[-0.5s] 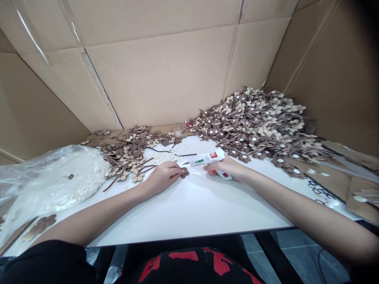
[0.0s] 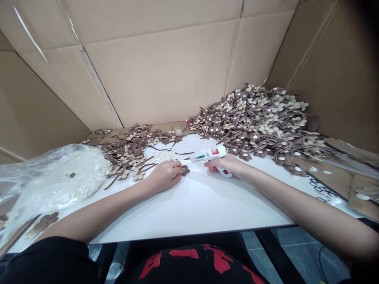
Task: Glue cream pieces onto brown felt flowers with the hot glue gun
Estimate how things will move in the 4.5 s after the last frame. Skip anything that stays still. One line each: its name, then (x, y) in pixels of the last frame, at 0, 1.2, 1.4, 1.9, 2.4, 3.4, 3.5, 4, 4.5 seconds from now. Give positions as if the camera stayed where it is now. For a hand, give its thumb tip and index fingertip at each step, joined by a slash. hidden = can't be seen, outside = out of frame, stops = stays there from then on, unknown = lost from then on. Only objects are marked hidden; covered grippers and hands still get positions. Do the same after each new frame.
white hot glue gun: (211, 155) (212, 155) (215, 154) (212, 156) (212, 155) (213, 155) (213, 154) (216, 151) (218, 148)
brown felt flower with stems: (185, 170) (190, 186) (202, 178) hidden hidden hidden hidden hidden hidden
left hand: (181, 173)/(185, 175) (189, 186)/(191, 176) (211, 171)/(209, 158) (167, 142)/(169, 138) (148, 151)/(147, 146) (139, 144)/(141, 139) (140, 144)/(141, 142) (145, 138)/(147, 134) (177, 165)/(179, 158)
right hand: (207, 166)/(208, 165) (207, 166)/(207, 163) (207, 166)/(206, 163) (206, 167)/(205, 164) (207, 166)/(208, 165) (207, 166)/(208, 165) (207, 166)/(208, 165) (209, 161)/(210, 161) (210, 158)/(213, 160)

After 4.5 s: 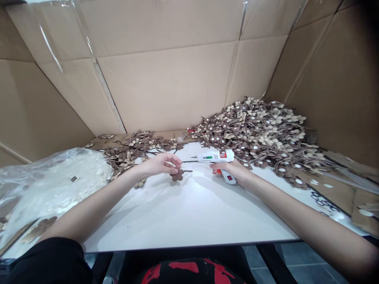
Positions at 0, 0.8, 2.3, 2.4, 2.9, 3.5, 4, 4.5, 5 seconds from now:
brown felt flower with stems: (177, 175) (185, 176) (181, 168) (184, 176) (181, 180) (181, 184) (184, 182) (188, 193) (188, 193)
left hand: (179, 172)/(181, 165) (186, 182)/(191, 172) (186, 173)/(189, 167) (185, 173)/(189, 174) (179, 183)/(186, 178) (178, 183)/(186, 183) (183, 176)/(185, 178) (167, 168)/(168, 167) (163, 163)/(167, 164)

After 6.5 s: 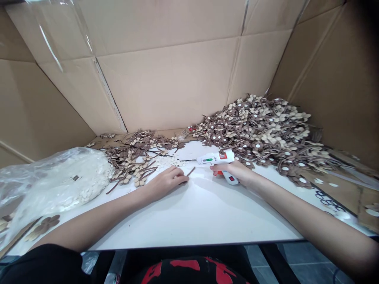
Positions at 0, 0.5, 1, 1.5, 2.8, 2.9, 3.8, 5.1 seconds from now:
white hot glue gun: (220, 158) (213, 168) (212, 170) (211, 170) (212, 168) (212, 169) (212, 168) (214, 165)
small cream piece: hidden hidden (176, 166) (177, 166) (177, 166) (176, 167) (183, 183) hidden
left hand: (182, 180)/(189, 180) (175, 168)/(180, 169) (178, 169)/(176, 169) (178, 168)/(178, 170) (177, 168)/(177, 169) (178, 168)/(177, 168) (178, 170)/(178, 173) (183, 182)/(176, 181)
right hand: (212, 168)/(215, 170) (210, 180)/(213, 180) (209, 182)/(213, 182) (209, 183)/(212, 183) (209, 182)/(208, 179) (209, 181)/(208, 178) (208, 179)/(208, 176) (209, 175)/(209, 173)

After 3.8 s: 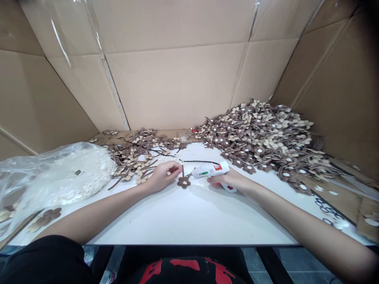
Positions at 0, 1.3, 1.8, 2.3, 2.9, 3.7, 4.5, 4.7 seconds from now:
white hot glue gun: (214, 170) (217, 167) (218, 164) (218, 164) (221, 161) stops
brown felt flower with stems: (184, 182) (183, 182) (186, 181) (186, 182) (187, 182) (191, 180) stops
left hand: (180, 170)/(181, 173) (185, 182)/(178, 181) (183, 182)/(186, 178) (182, 181)/(185, 179) (187, 178)/(186, 181) (185, 177)/(190, 177) (190, 181)/(195, 179) (191, 182)/(195, 178)
right hand: (210, 181)/(210, 177) (211, 177)/(211, 175) (212, 173)/(213, 173) (211, 173)/(212, 172) (212, 169)/(213, 168) (211, 168)/(218, 171) stops

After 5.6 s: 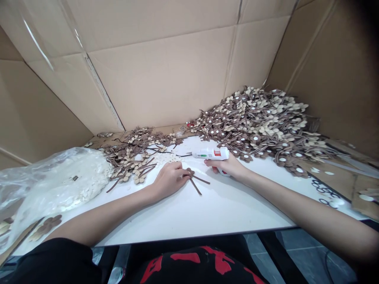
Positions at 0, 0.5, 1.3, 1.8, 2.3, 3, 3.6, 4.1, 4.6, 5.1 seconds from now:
brown felt flower with stems: (189, 174) (187, 177) (178, 185) (171, 198) (188, 166) (205, 179) (222, 205) hidden hidden hidden
left hand: (189, 176)/(191, 174) (185, 175)/(185, 175) (178, 170)/(178, 171) (183, 191)/(186, 191) (181, 186)/(187, 181) (208, 182)/(213, 182) (218, 214)/(236, 212) (227, 134)/(223, 108) (151, 149)/(147, 147) (143, 149)/(142, 147)

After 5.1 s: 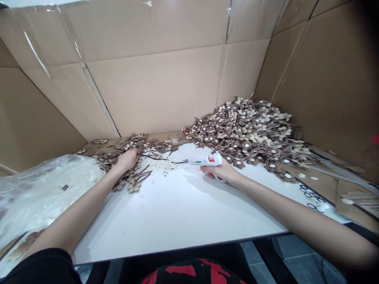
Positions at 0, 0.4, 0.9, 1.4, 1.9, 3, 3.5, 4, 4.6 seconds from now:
white hot glue gun: (209, 160) (209, 161) (209, 160) (210, 161) (211, 158) (207, 169) stops
left hand: (138, 156)/(138, 154) (137, 157)/(137, 154) (140, 153)/(139, 153) (145, 157)/(145, 153) (177, 174)/(176, 174) (165, 167)/(165, 169) (164, 166)/(164, 169) (163, 164)/(164, 167) (170, 169)/(170, 172)
right hand: (203, 169)/(207, 171) (202, 169)/(207, 171) (202, 169)/(208, 171) (202, 169)/(207, 171) (203, 167)/(209, 169) (205, 180)/(209, 181) stops

